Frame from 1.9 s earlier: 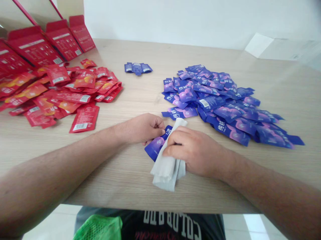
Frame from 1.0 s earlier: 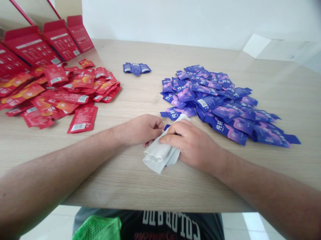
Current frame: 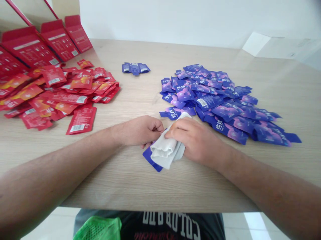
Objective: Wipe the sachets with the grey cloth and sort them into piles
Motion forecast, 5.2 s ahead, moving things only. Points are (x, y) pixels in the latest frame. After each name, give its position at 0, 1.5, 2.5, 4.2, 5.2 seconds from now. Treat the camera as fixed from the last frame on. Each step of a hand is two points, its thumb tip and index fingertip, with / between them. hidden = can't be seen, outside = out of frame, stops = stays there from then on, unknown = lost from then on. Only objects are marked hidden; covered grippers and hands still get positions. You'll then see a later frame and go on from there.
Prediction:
grey cloth: (168, 146) (168, 141) (154, 154) (167, 152) (168, 156)
purple sachet: (155, 153) (153, 154) (157, 137) (138, 69) (137, 69)
purple sachet: (172, 113) (172, 113) (172, 113) (172, 113) (168, 119)
left hand: (163, 139)/(161, 141) (164, 139)/(161, 141) (164, 133)/(162, 136) (146, 73)/(144, 75) (177, 121)/(171, 113)
right hand: (172, 142)/(166, 139) (176, 136)/(169, 132) (161, 151)/(155, 147) (176, 146)/(166, 141) (177, 146)/(168, 144)

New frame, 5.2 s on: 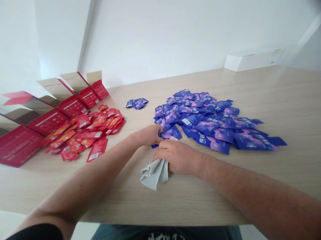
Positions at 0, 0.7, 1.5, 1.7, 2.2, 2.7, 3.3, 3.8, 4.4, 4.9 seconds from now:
grey cloth: (155, 171) (154, 177) (152, 163) (155, 159) (155, 159) (154, 162) (151, 167) (156, 153) (152, 164) (155, 157)
purple sachet: (160, 140) (155, 148) (153, 148) (153, 148) (153, 150) (152, 152) (152, 151) (153, 153) (152, 150) (152, 149)
left hand: (166, 141)/(161, 135) (157, 143)/(152, 148) (153, 147)/(152, 150) stops
right hand: (162, 162)/(155, 162) (157, 169)/(152, 169) (156, 160)/(152, 159) (159, 156)/(153, 155) (159, 157)/(153, 155) (159, 156)/(154, 155) (157, 158)/(151, 157) (159, 154)/(153, 152) (158, 157)/(152, 156) (159, 155)/(153, 154)

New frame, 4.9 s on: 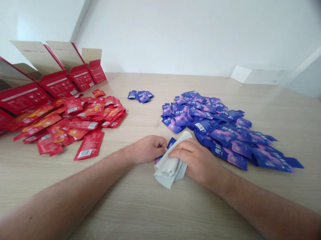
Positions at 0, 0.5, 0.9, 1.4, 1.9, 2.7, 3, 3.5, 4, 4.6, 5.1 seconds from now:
grey cloth: (171, 165) (168, 172) (172, 162) (168, 177) (171, 163) (167, 179) (167, 179) (169, 168) (167, 179) (168, 174) (168, 170)
right hand: (176, 163)/(168, 161) (174, 165)/(167, 163) (176, 162)/(169, 158) (174, 167)/(168, 164) (175, 164)/(169, 160) (174, 169)/(168, 166) (173, 170)/(167, 167) (175, 166)/(168, 163) (174, 169)/(168, 166) (174, 169)/(168, 166) (175, 167)/(169, 164)

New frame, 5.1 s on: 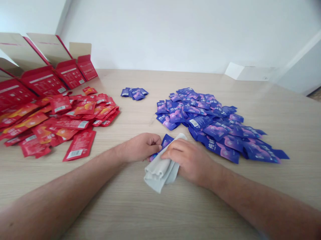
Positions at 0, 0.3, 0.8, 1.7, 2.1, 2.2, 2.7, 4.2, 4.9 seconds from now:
grey cloth: (162, 167) (161, 175) (167, 160) (175, 149) (182, 141) (183, 139) (176, 146) (159, 179) (160, 184)
purple sachet: (159, 151) (159, 152) (159, 164) (155, 121) (165, 146) (162, 149) (154, 163) (158, 155) (154, 164)
left hand: (163, 149)/(159, 152) (163, 150)/(159, 154) (164, 154)/(159, 158) (150, 127)/(148, 129) (161, 155)/(159, 155) (164, 163)/(163, 151) (161, 155)/(159, 153) (163, 151)/(162, 154) (162, 151)/(162, 155)
right hand: (169, 164)/(162, 161) (168, 166)/(162, 164) (172, 156)/(165, 153) (181, 145)/(175, 139) (187, 138)/(183, 132) (187, 137)/(183, 132) (183, 142)/(176, 136) (166, 171)/(159, 169) (164, 174)/(159, 172)

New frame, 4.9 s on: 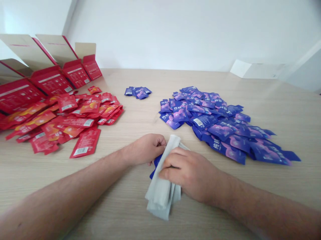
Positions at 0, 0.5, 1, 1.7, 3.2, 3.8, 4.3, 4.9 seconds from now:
grey cloth: (164, 183) (170, 160) (165, 180) (165, 177) (166, 176) (167, 172) (167, 167) (167, 168)
purple sachet: (158, 162) (162, 159) (159, 161) (160, 157) (161, 156) (162, 154) stops
right hand: (168, 173)/(163, 171) (171, 163)/(166, 159) (169, 172)/(165, 171) (169, 171)/(164, 169) (170, 169)/(166, 167) (170, 168)/(166, 166) (170, 166)/(166, 164) (170, 166)/(166, 164)

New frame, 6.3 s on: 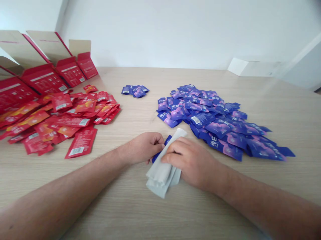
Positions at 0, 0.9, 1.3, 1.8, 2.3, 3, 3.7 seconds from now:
purple sachet: (160, 153) (160, 151) (160, 152) (139, 114) (133, 90) (136, 92) (136, 92)
left hand: (164, 148)/(162, 152) (164, 147)/(162, 151) (165, 148)/(162, 151) (137, 109)/(134, 112) (130, 87)/(129, 88) (183, 109)/(172, 105) (176, 105)/(172, 109)
right hand: (167, 166)/(163, 164) (168, 164)/(164, 161) (167, 164)/(162, 162) (173, 157)/(164, 154) (173, 159)/(165, 157) stops

